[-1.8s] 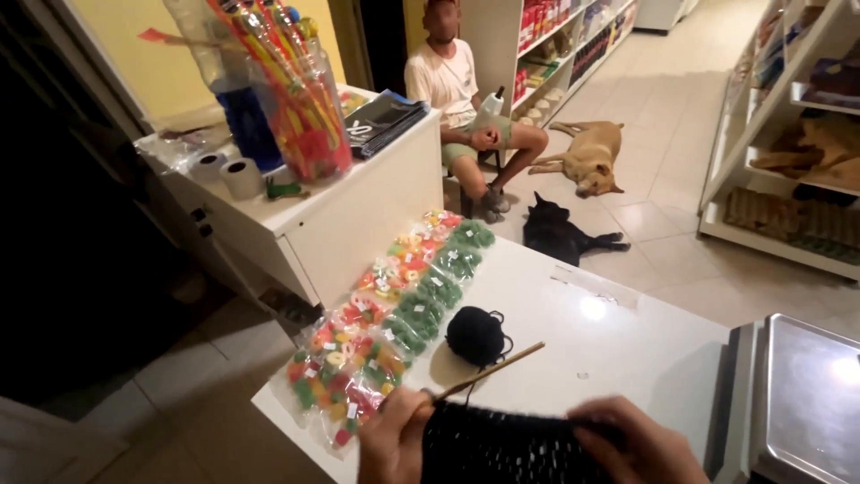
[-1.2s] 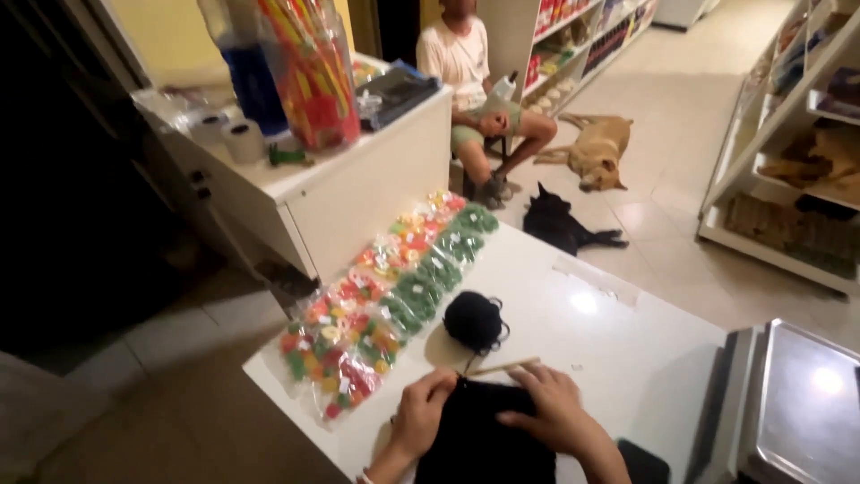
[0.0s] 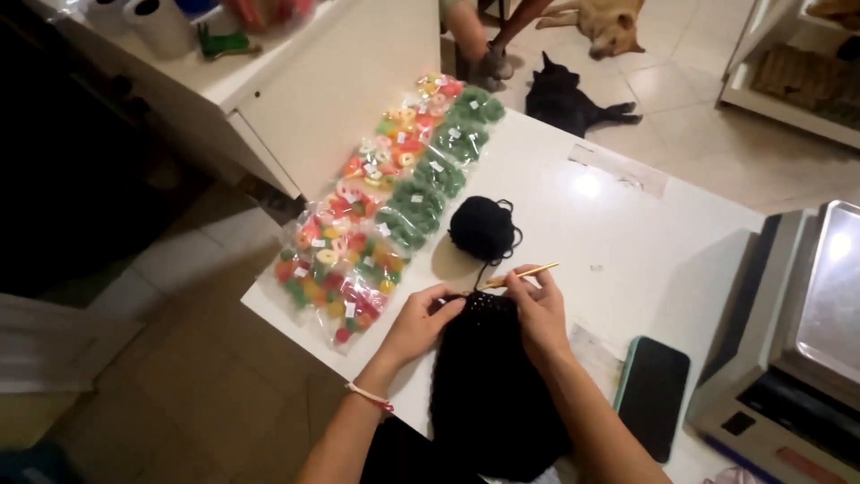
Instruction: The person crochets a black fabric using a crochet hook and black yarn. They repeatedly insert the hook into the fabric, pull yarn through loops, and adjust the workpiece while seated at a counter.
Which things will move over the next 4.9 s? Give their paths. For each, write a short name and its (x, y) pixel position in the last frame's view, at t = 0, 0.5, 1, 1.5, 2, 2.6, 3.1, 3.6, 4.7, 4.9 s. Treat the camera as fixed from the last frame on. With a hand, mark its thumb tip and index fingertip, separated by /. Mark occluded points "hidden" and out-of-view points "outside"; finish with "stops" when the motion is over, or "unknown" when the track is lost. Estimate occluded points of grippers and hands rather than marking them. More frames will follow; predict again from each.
black crocheted fabric: (494, 384) (491, 383) (489, 388) (499, 378) (511, 386) (527, 400) (552, 411) (540, 409) (526, 348) (533, 359)
gold crochet hook: (516, 277) (518, 278) (491, 321) (546, 288) (558, 294) (586, 324) (625, 322) (609, 324) (536, 331) (550, 346)
left hand: (464, 300)/(471, 297) (454, 294)/(456, 300) (459, 303)/(460, 297) (480, 300)/(492, 289) (496, 310)/(489, 300) (509, 348)/(514, 342) (516, 372)/(524, 375) (517, 357)/(522, 348) (520, 333)/(521, 324) (531, 335)/(521, 325)
right hand: (510, 273)/(513, 274) (507, 280)/(519, 281) (472, 308)/(475, 308) (529, 285)/(546, 287) (548, 289)/(563, 297) (569, 324)/(591, 320) (631, 324)/(633, 307) (610, 322)/(618, 323) (540, 336)/(535, 307) (564, 359)/(545, 328)

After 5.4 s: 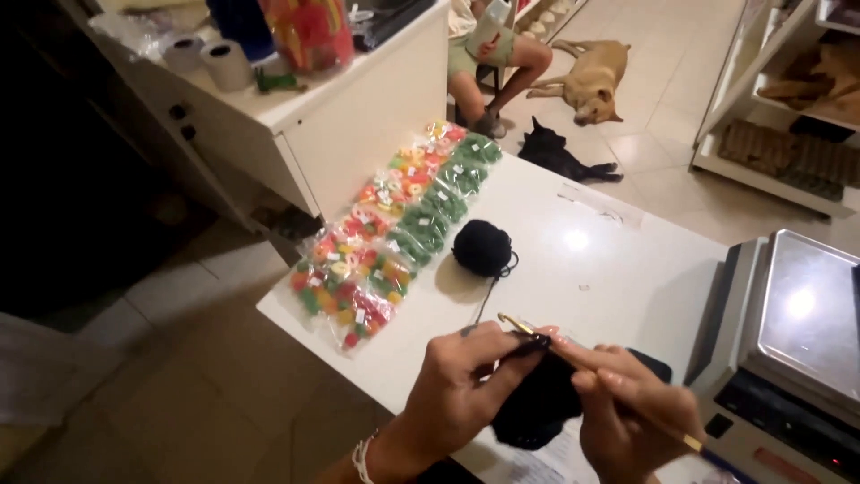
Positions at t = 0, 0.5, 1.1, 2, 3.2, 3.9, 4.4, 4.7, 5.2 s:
black crocheted fabric: (540, 395) (554, 393) (545, 376) (542, 399) (540, 363) (540, 392) (538, 403) (552, 368) (542, 420)
gold crochet hook: (607, 384) (609, 329) (584, 373) (609, 318) (540, 386) (628, 367) (606, 362) (555, 397) (599, 344)
left hand: (535, 354)/(549, 336) (527, 348)/(538, 334) (532, 350)/(543, 315) (515, 360)/(522, 364) (507, 333)/(510, 319) (518, 344)/(514, 362) (517, 335)/(507, 330) (527, 348)/(517, 341) (542, 380)/(521, 389)
right hand: (576, 378)/(593, 372) (617, 325)/(626, 327) (566, 382)/(587, 373) (619, 308)/(613, 313) (544, 401)/(555, 401) (601, 359)/(628, 359) (590, 357)/(609, 358) (560, 402)/(557, 397) (603, 346)/(608, 343)

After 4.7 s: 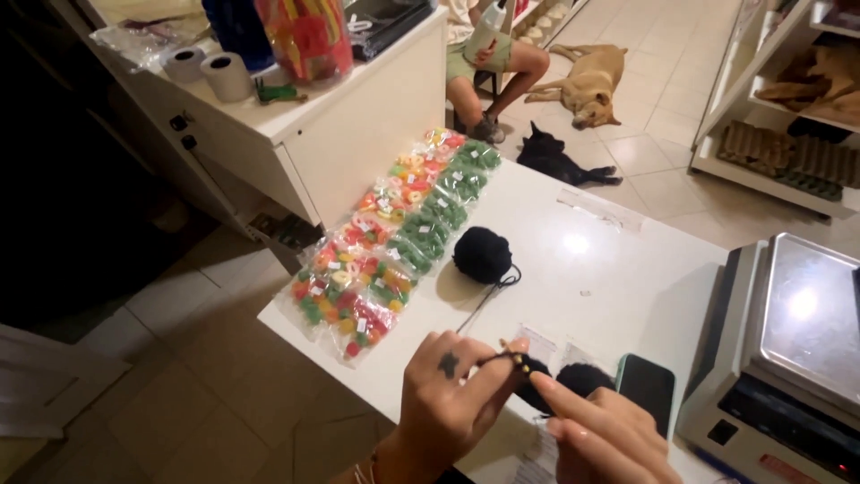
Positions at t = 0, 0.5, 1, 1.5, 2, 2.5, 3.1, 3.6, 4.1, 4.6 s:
black crocheted fabric: (554, 384) (545, 437) (560, 445) (562, 399) (536, 420) (569, 431) (553, 407) (550, 399) (507, 396) (536, 346)
gold crochet hook: (558, 414) (601, 359) (620, 351) (602, 407) (615, 382) (622, 334) (597, 324) (588, 320) (564, 335) (570, 334)
left hand: (529, 364)/(518, 357) (544, 396)/(523, 406) (537, 426)/(537, 419) (537, 365)/(522, 363) (540, 376)/(549, 355) (530, 398)/(546, 392) (532, 362)/(536, 352) (548, 371)/(538, 345) (523, 344)/(523, 329) (515, 337)/(543, 306)
right hand: (562, 419)/(559, 414) (605, 361)/(609, 358) (635, 341)/(620, 334) (597, 420)/(611, 416) (601, 388)/(616, 377) (632, 329)/(625, 331) (600, 314)/(603, 331) (585, 312)/(595, 331) (560, 327)/(551, 324) (559, 338)/(561, 318)

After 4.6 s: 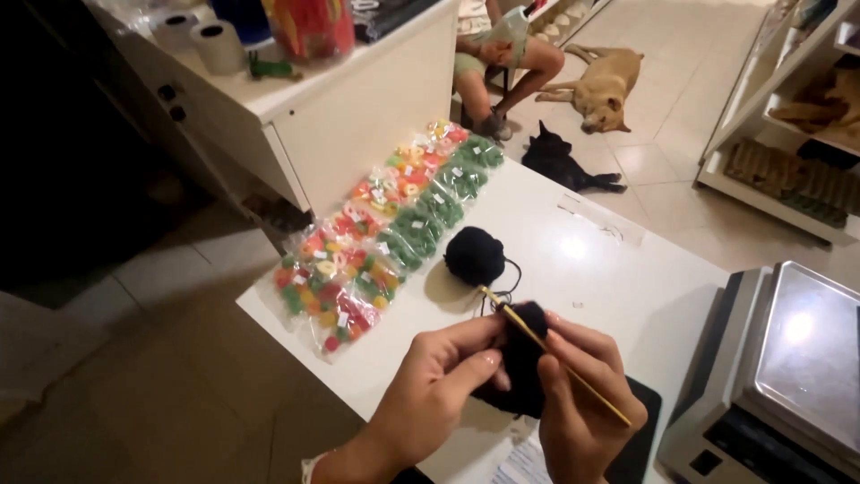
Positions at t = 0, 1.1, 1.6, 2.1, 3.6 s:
black crocheted fabric: (519, 366) (500, 331) (496, 379) (507, 383) (497, 366)
gold crochet hook: (556, 356) (546, 336) (551, 382) (584, 358) (563, 336)
left hand: (498, 355)/(531, 323) (489, 378)/(525, 312) (498, 346)/(480, 328) (437, 372)/(448, 358) (452, 396)/(455, 371)
right hand: (544, 360)/(549, 338) (517, 358)/(529, 335) (521, 380)/(531, 373) (562, 356)/(576, 350) (564, 328)/(560, 336)

